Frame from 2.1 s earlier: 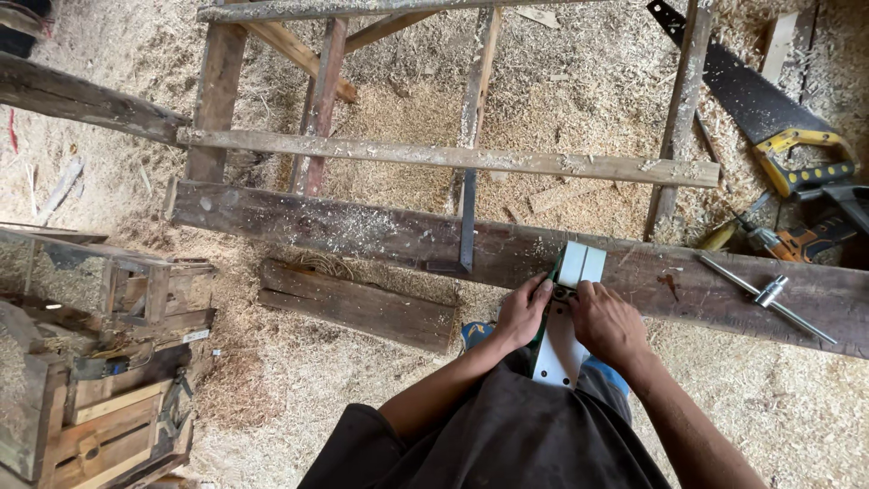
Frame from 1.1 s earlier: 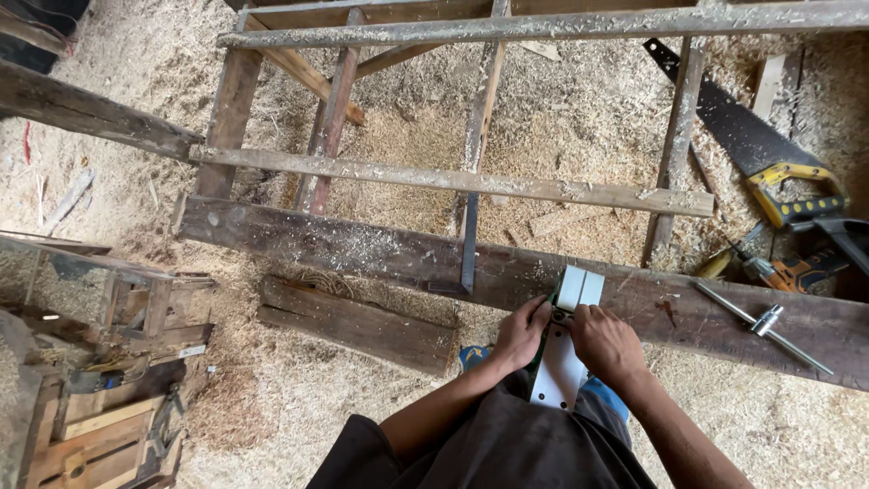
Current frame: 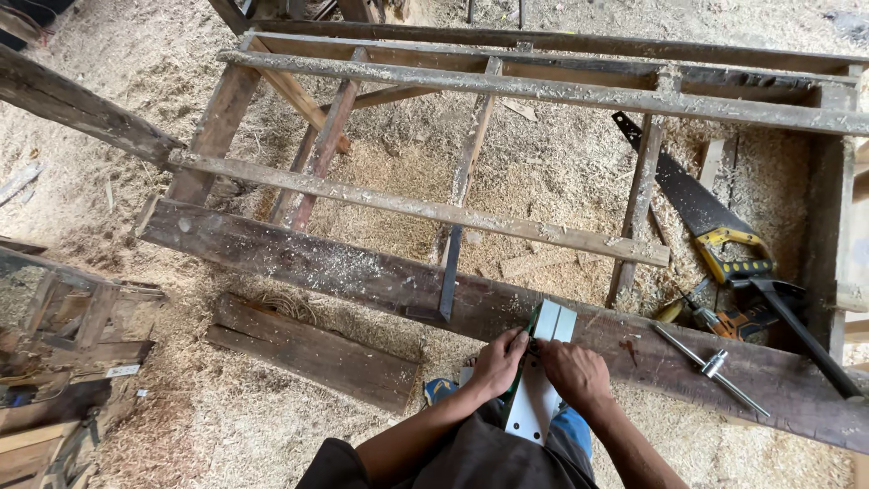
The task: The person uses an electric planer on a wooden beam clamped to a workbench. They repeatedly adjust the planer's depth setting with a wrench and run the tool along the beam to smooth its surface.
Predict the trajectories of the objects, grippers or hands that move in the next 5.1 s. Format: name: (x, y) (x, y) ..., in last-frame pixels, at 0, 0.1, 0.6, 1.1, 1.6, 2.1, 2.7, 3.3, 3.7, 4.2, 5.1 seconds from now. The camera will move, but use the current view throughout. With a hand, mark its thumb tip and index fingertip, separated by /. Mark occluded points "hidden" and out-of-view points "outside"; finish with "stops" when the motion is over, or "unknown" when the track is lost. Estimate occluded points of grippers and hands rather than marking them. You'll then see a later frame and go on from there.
left hand: (526, 335)/(523, 328) (525, 335)/(524, 329) (524, 334)/(523, 330) (515, 340)/(513, 337) (514, 338)/(512, 333) (515, 335)/(514, 345) (516, 334)/(520, 336) (521, 335)/(526, 348) (523, 335)/(527, 341) stops

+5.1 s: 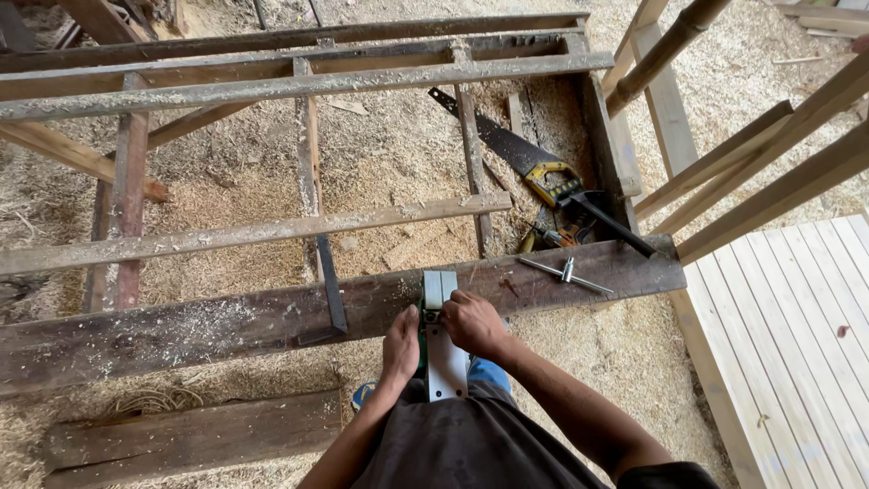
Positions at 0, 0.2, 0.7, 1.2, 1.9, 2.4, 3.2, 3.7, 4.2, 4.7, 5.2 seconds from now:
metal T-handle socket wrench: (566, 273) (566, 273) (566, 273) (566, 273) (566, 273) (566, 273) (566, 273) (556, 283) (496, 302) (547, 291) (547, 289)
left hand: (414, 311)/(420, 314) (413, 312)/(417, 308) (413, 311)/(421, 312) (412, 311)/(422, 313) (413, 311)/(422, 313) (413, 311)/(421, 312) (410, 323)/(415, 334) (414, 326)/(416, 325) (426, 333)/(422, 329) (384, 335)/(383, 331) (395, 338)/(392, 333)
right hand: (439, 321)/(448, 315) (440, 319)/(449, 316) (438, 321)/(449, 316) (438, 320)/(447, 317) (439, 321)/(450, 318) (440, 321)/(449, 317) (479, 316)/(487, 321) (555, 292)/(556, 280) (505, 300)/(499, 301) (550, 299)/(546, 287) (543, 301)/(542, 286)

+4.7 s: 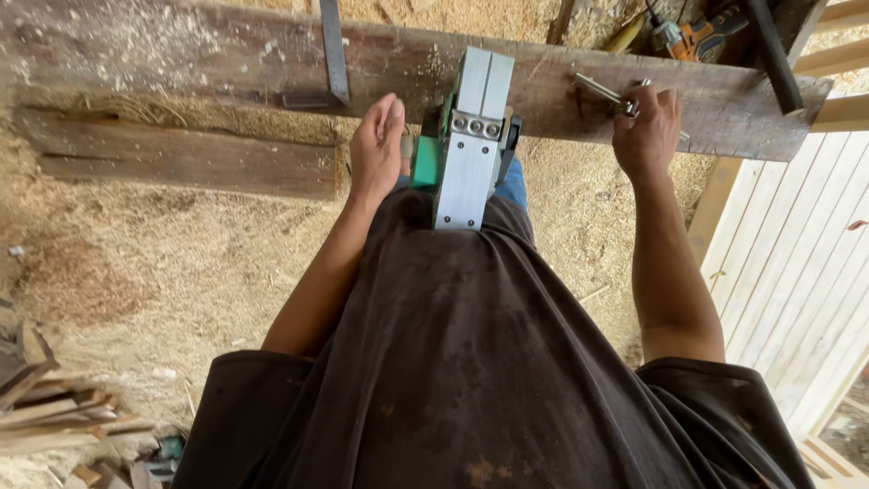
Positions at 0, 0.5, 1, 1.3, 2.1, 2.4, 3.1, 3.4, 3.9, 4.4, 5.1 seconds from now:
green electric planer with silver sole: (471, 141) (470, 140) (464, 137) (462, 128) (511, 86) (506, 85) (499, 87) (505, 88) (493, 88) (490, 91) (486, 90)
metal try square: (334, 57) (334, 57) (334, 57) (326, 33) (315, 49) (346, 54) (435, 118) (472, 111) (486, 93) stops
left hand: (397, 111)/(397, 101) (410, 119)/(408, 108) (298, 118)/(301, 79) (302, 105)/(291, 81) (336, 61)/(321, 44) (352, 99)/(356, 78) (431, 165)/(434, 136) (467, 155)/(471, 124) (486, 145)/(488, 120) (480, 146)/(484, 123) (476, 145)/(481, 125)
right hand: (625, 116)/(629, 98) (614, 117)/(624, 95) (518, 132)/(479, 132) (508, 107)/(478, 119) (531, 68)/(579, 46) (527, 67)/(577, 46) (539, 72)/(563, 30) (543, 78)/(562, 26) (537, 82)/(548, 34) (531, 85)/(544, 37) (526, 79)/(533, 41)

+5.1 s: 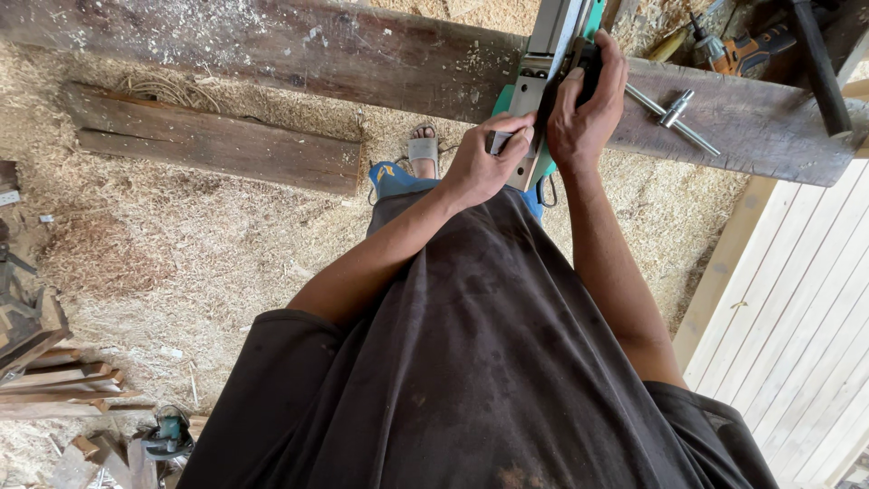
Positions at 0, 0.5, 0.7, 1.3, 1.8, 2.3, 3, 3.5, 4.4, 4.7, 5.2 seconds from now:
green electric planer with silver sole: (542, 84) (544, 83) (543, 82) (541, 82) (540, 82) (541, 85) (533, 98) stops
metal try square: (554, 73) (515, 69) (515, 72) (515, 74) (517, 73) (515, 70) (513, 78) (493, 77) (500, 92) stops
left hand: (530, 135)/(535, 117) (500, 118)/(503, 95) (496, 119)/(500, 96) (495, 117)/(506, 96) (495, 117)/(504, 98) (492, 109)/(501, 90) (488, 117)/(497, 97) (475, 124)/(484, 102) (480, 128)/(490, 109) stops
right hand: (586, 74)/(600, 36) (589, 74)/(603, 32) (589, 74)/(605, 30) (586, 74)/(600, 31) (585, 71)/(598, 33) (583, 71)/(597, 36) (572, 88)/(588, 51) (569, 86)/(580, 50) stops

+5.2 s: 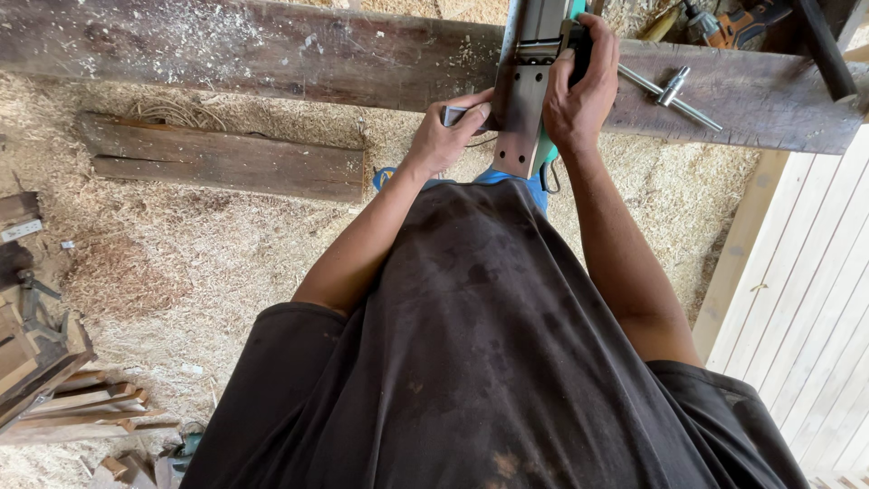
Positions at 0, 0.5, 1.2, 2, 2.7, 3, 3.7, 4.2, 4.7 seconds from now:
green electric planer with silver sole: (534, 73) (543, 65) (497, 126) (497, 148) (502, 137) (503, 137) (519, 135) (530, 132) (533, 132)
metal T-handle socket wrench: (671, 91) (671, 91) (671, 91) (671, 91) (671, 91) (671, 91) (662, 75) (582, 137) (573, 133)
metal try square: (504, 65) (385, 24) (374, 49) stops
left hand: (484, 110)/(492, 93) (372, 55)/(372, 40) (441, 123)/(453, 114) (456, 148)/(460, 161) (465, 136)/(467, 142) (471, 135)/(450, 111) (505, 136)/(483, 88) (524, 135)/(498, 88) (529, 120)/(503, 89)
right hand: (574, 54)/(584, 19) (561, 26)/(600, 5) (550, 97)/(541, 91) (543, 133)/(540, 114) (549, 117)/(544, 108) (550, 119)/(544, 107) (648, 93)/(646, 88) (583, 145)/(569, 156) (585, 139)/(564, 148)

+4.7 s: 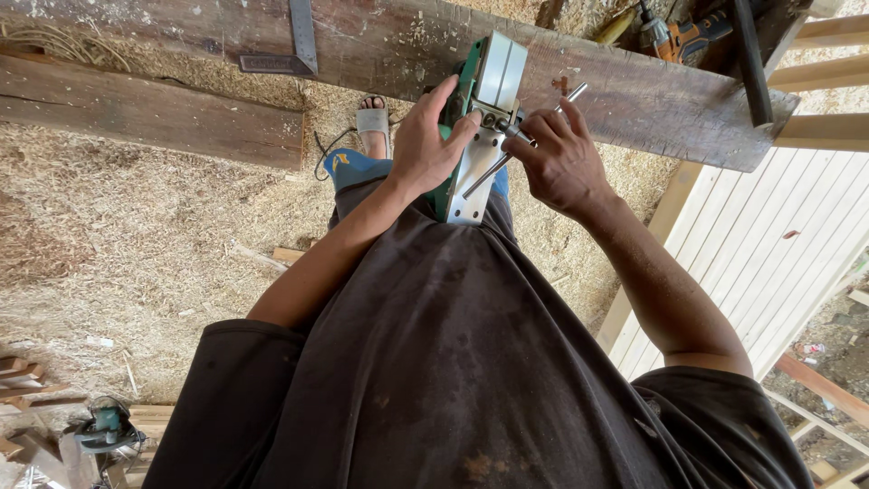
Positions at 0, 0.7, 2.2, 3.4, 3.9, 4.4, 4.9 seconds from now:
metal T-handle socket wrench: (519, 139) (501, 144) (506, 139) (495, 106) (499, 126) (484, 116) (510, 130)
left hand: (476, 117)/(452, 77) (461, 101)/(456, 77) (471, 105)/(453, 75) (481, 98)/(463, 69) stops
right hand: (530, 141)/(509, 148) (503, 149)/(502, 145) (515, 141)/(508, 137) (501, 109)/(496, 109) (511, 131)/(499, 137) (506, 114)/(494, 116) (525, 130)/(522, 131)

